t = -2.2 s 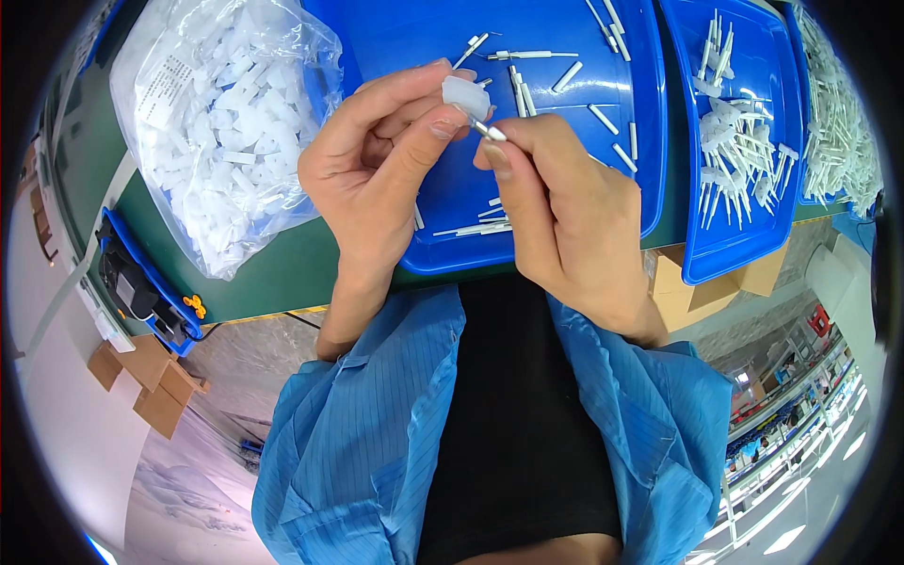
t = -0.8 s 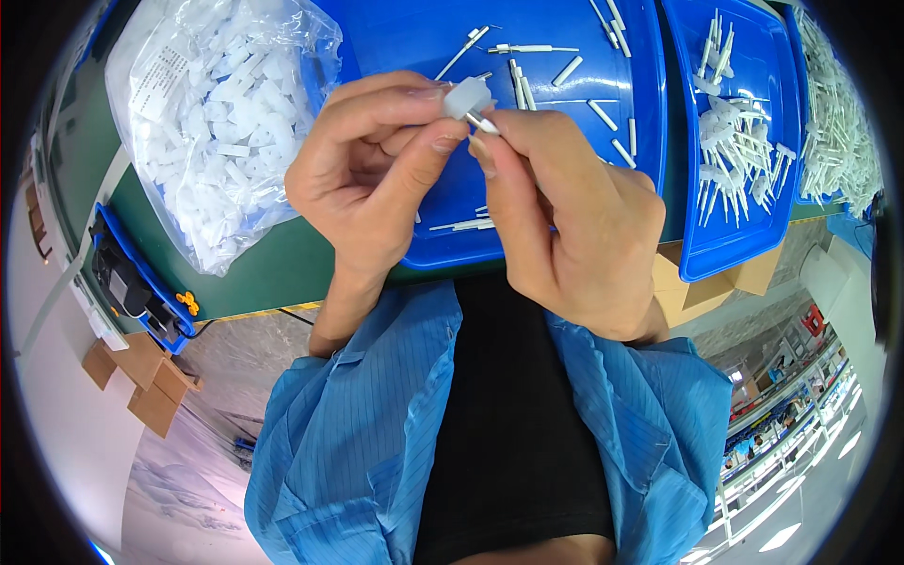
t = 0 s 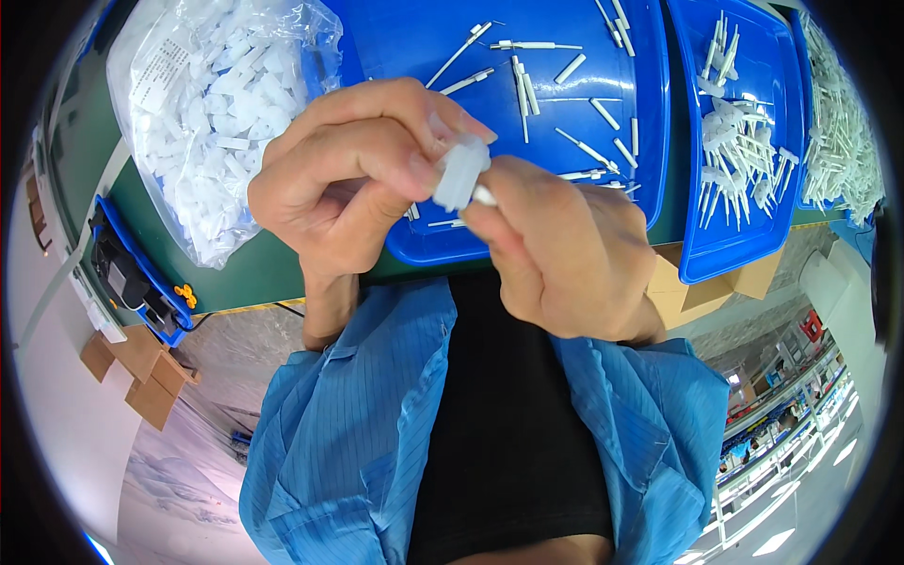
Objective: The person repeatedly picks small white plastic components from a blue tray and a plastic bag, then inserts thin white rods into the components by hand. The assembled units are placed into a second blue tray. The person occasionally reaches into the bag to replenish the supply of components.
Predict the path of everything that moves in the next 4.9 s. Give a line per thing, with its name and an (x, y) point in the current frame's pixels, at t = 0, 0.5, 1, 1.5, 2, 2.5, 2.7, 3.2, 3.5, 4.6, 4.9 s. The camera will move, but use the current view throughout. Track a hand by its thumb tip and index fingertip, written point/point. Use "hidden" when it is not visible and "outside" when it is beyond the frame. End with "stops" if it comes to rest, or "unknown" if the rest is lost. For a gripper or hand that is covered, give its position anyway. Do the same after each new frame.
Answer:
white half-round plastic component: (460, 172) (488, 154) (463, 112) (464, 138) (403, 94) (422, 83) (421, 84) (433, 84) (442, 91) (489, 156) (471, 151)
thin white rod: (483, 195) (505, 180) (487, 175) (467, 169) (443, 163) (464, 170) (439, 178) (462, 176) (457, 184) hidden hidden
thin white rod: hidden hidden hidden hidden (518, 95) (481, 114) (474, 123) (508, 145) (491, 135) hidden hidden
left hand: (444, 171)/(389, 184) (484, 218)/(443, 130) (469, 151)/(463, 142) (474, 170)/(454, 164) (388, 130)/(353, 74) (383, 117)/(377, 71) (375, 114)/(382, 67) (387, 105)/(390, 64) (404, 116)/(393, 71) (496, 216)/(458, 117) (488, 199)/(466, 124)
right hand: (460, 207)/(477, 173) (517, 186)/(506, 154) (483, 160)/(470, 158) (516, 97)/(511, 93) (510, 118)/(523, 86) (467, 135)/(486, 131) (460, 144)/(479, 138) (465, 136)/(492, 133) (468, 150)/(483, 140) (481, 192)/(489, 156) (488, 176)/(488, 146)

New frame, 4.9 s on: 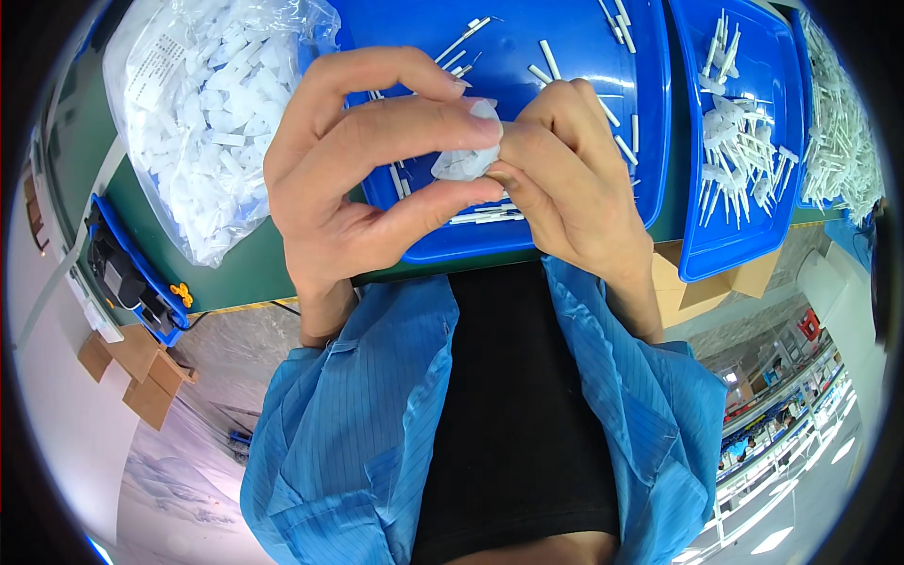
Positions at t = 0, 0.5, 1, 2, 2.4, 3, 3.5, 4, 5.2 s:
white half-round plastic component: (470, 147) (514, 167) (288, 85) (432, 74) (459, 97) (456, 143) (487, 179) (743, 189) hidden
thin white rod: hidden hidden (321, 177) (431, 177) (456, 177) (442, 205) hidden hidden hidden
thin white rod: hidden hidden (336, 189) (454, 166) (475, 177) (459, 215) hidden hidden hidden
thin white rod: hidden hidden hidden (496, 104) (497, 115) (482, 154) hidden hidden hidden
white half-round plastic component: hidden hidden hidden hidden hidden hidden hidden (596, 222) (550, 208)
left hand: (488, 196)/(466, 119) (493, 208)/(470, 180) (238, 143)/(245, 83) (395, 104)/(392, 67) (433, 129)/(406, 78) (457, 170)/(427, 119) (497, 212)/(470, 158) (474, 294)/(429, 155) (544, 227)/(550, 191)
right hand: (488, 173)/(488, 142) (514, 167)/(514, 163) (424, 115)/(449, 106) (480, 129)/(507, 117) (491, 141)/(489, 129) (455, 168)/(477, 140) (498, 193)/(507, 156) (773, 195)/(734, 154) (596, 129)/(597, 101)

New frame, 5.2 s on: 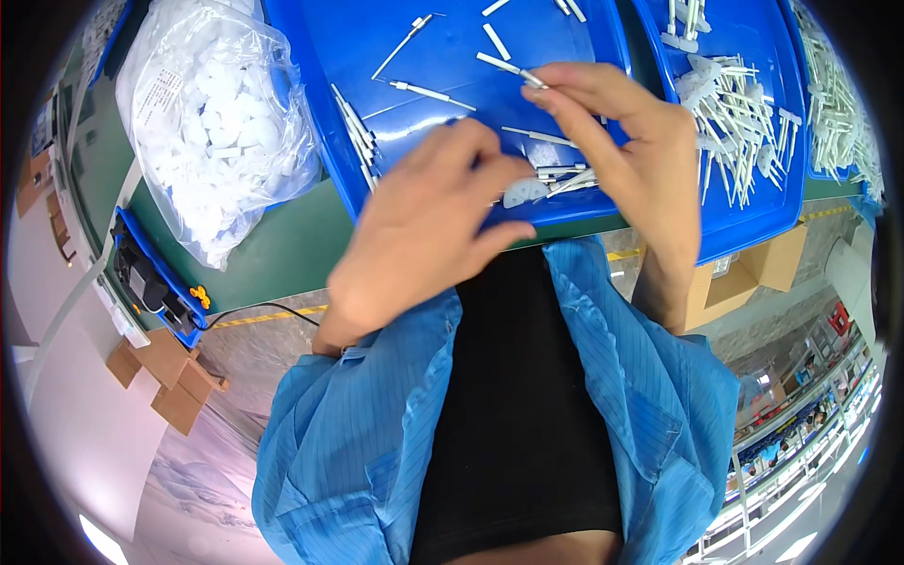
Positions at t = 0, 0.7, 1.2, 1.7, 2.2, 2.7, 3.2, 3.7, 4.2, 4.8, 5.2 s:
white half-round plastic component: (524, 192) (447, 108) (414, 104) (356, 86) (354, 93) (364, 105) (370, 149) (422, 134) (413, 119) (433, 126) (387, 112)
thin white rod: (531, 79) (522, 73) (489, 93) (390, 114) (396, 118) (388, 117) (392, 160) (418, 151) (441, 145) hidden hidden
left hand: (518, 211)/(517, 173) (409, 123)/(439, 72) (411, 140)/(382, 81) (353, 110)/(321, 76) (353, 121)/(321, 99) (359, 130)/(327, 107) (362, 158)/(337, 144) (431, 179)/(380, 111) (427, 155)/(382, 109) (437, 163)/(416, 150) (410, 157)/(372, 120)
right hand: (552, 103)/(550, 76) (469, 97)/(459, 79) (425, 123)/(420, 73) (392, 146)/(405, 129) (411, 140)/(404, 129) (394, 148)/(387, 136) (379, 182)/(382, 166) (442, 167)/(428, 138) (445, 155)/(430, 124) (430, 150)/(435, 146) (480, 65)/(515, 70)

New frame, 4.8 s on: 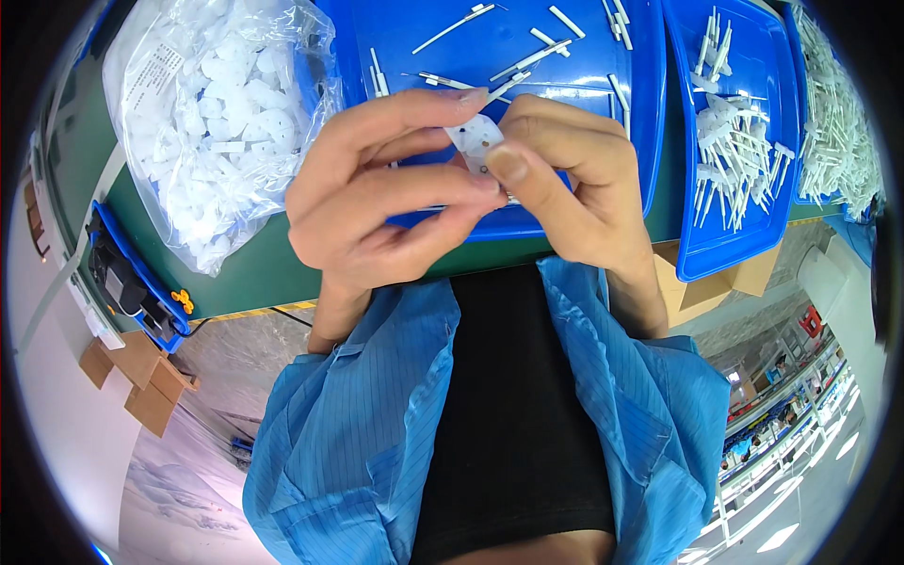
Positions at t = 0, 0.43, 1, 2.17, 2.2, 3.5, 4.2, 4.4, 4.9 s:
white half-round plastic component: (477, 144) (441, 127) (412, 96) (443, 120) (444, 124) (418, 96) (398, 89) (387, 83) (406, 91)
thin white rod: hidden hidden (426, 173) (447, 201) (449, 204) (421, 190) (408, 190) (401, 184) (412, 185)
thin white rod: hidden (502, 84) (474, 114) (465, 136) (463, 144) (443, 175) (427, 169) (420, 163) (434, 169)
thin white rod: hidden hidden hidden hidden hidden hidden (476, 97) (484, 104) (459, 120)
left hand: (477, 183)/(469, 172) (463, 180)/(430, 137) (373, 120)/(375, 84) (427, 155)/(399, 112) (428, 157)/(401, 114) (381, 117)/(385, 77) (356, 119)/(365, 76) (352, 113)/(354, 73) (369, 128)/(377, 85)
right hand: (483, 173)/(484, 168) (516, 81)/(546, 89) (475, 138)/(478, 131) (454, 171)/(459, 154) (453, 168)/(460, 149) (524, 170)/(505, 137) (501, 114)/(515, 91) (490, 107)/(493, 89) (467, 147)/(461, 129)

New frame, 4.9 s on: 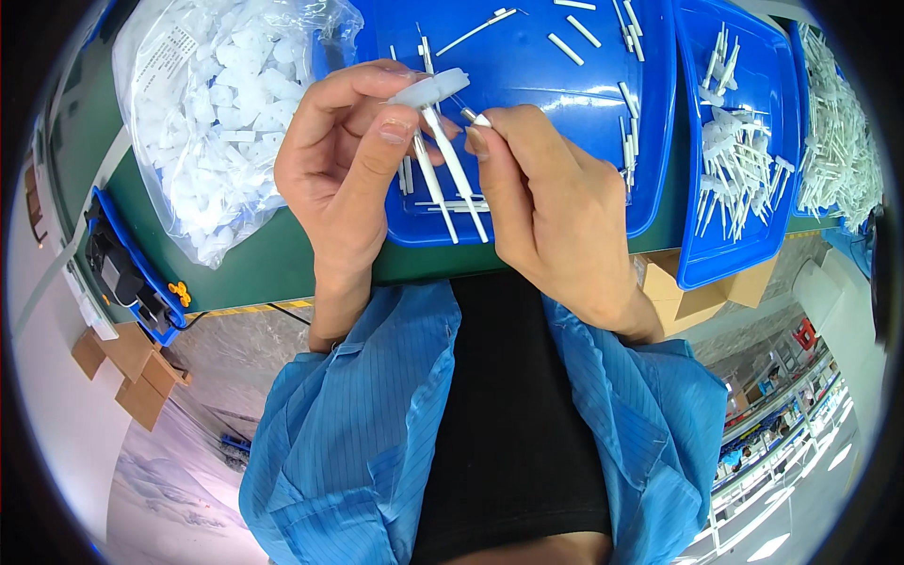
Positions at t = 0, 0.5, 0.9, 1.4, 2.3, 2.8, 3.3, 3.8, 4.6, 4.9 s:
white half-round plastic component: (431, 89) (460, 153) (490, 185) (685, 200) hidden hidden hidden hidden hidden hidden
thin white rod: (432, 182) (471, 232) hidden hidden hidden hidden hidden hidden hidden hidden
thin white rod: (455, 168) (478, 235) (528, 250) hidden hidden hidden hidden hidden hidden hidden
thin white rod: (479, 121) (487, 157) (522, 193) hidden hidden hidden hidden hidden hidden hidden
handful of white plastic components: hidden hidden hidden hidden hidden hidden (239, 119) hidden outside outside
thin white rod: hidden hidden hidden hidden hidden hidden hidden outside (666, 61) (576, 48)
clear plastic bag of white components: (226, 113) (226, 113) (226, 113) (226, 113) (213, 70) (213, 91) (207, 115) (215, 126) stops
large blue plastic tray: (517, 88) (517, 88) (517, 88) (517, 88) (504, 40) (513, 40) (521, 64) (528, 76) stops
left hand: (393, 123)/(401, 81) (457, 178)/(431, 131) (517, 220)/(482, 178) (640, 263)/(642, 137) (335, 94)/outside (299, 163)/(278, 63) (269, 138)/(256, 93) unknown
right hand: (486, 148)/(481, 130) (473, 199)/(476, 181) (496, 205)/(513, 183) (721, 214)/(716, 174) (626, 127)/(616, 123) (618, 148)/(624, 142) (624, 169)/(632, 163) outside (653, 71)/(646, 64) (578, 64)/(577, 54)

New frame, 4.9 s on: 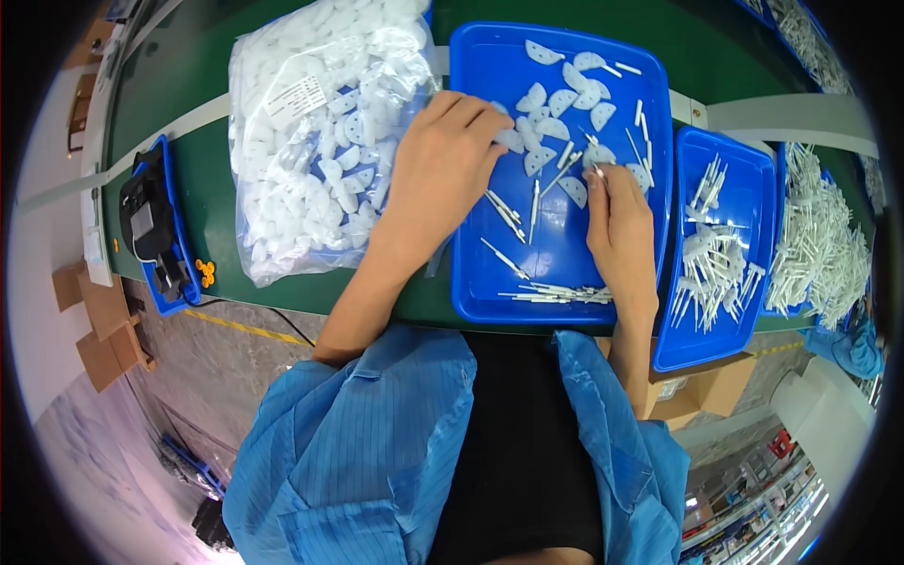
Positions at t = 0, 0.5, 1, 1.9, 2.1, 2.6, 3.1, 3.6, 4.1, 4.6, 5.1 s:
white half-round plastic component: (508, 138) (535, 150) (535, 173) (547, 211) (553, 222) (550, 223) (521, 210) (488, 151) (499, 162) (513, 185) (512, 182)
thin white rod: (597, 169) (587, 207) (556, 214) (558, 227) (559, 238) (563, 252) (536, 252) (491, 232) (512, 224) (526, 212) (510, 239)
thin white rod: hidden (540, 209) hidden hidden hidden hidden (536, 193) (534, 205) (558, 271) (556, 258) (527, 219)
left hand: (498, 153)/(506, 126) (514, 158)/(523, 145) (521, 191)/(518, 155) (535, 214)/(537, 193) (540, 226)/(541, 203) (547, 251)/(549, 214) (518, 243)/(503, 204) (452, 151)/(470, 137) (490, 174)/(483, 148) (506, 203)/(497, 174) (485, 187)/(484, 160)
right hand: (597, 182)/(597, 174) (576, 220)/(569, 209) (540, 226)/(552, 222) (543, 243)/(548, 232) (544, 249)/(547, 238) (550, 250)/(552, 236) (540, 197)/(549, 189) (539, 219)/(555, 186) (512, 279)/(529, 259) (518, 229)/(540, 220) (522, 236)/(533, 224)

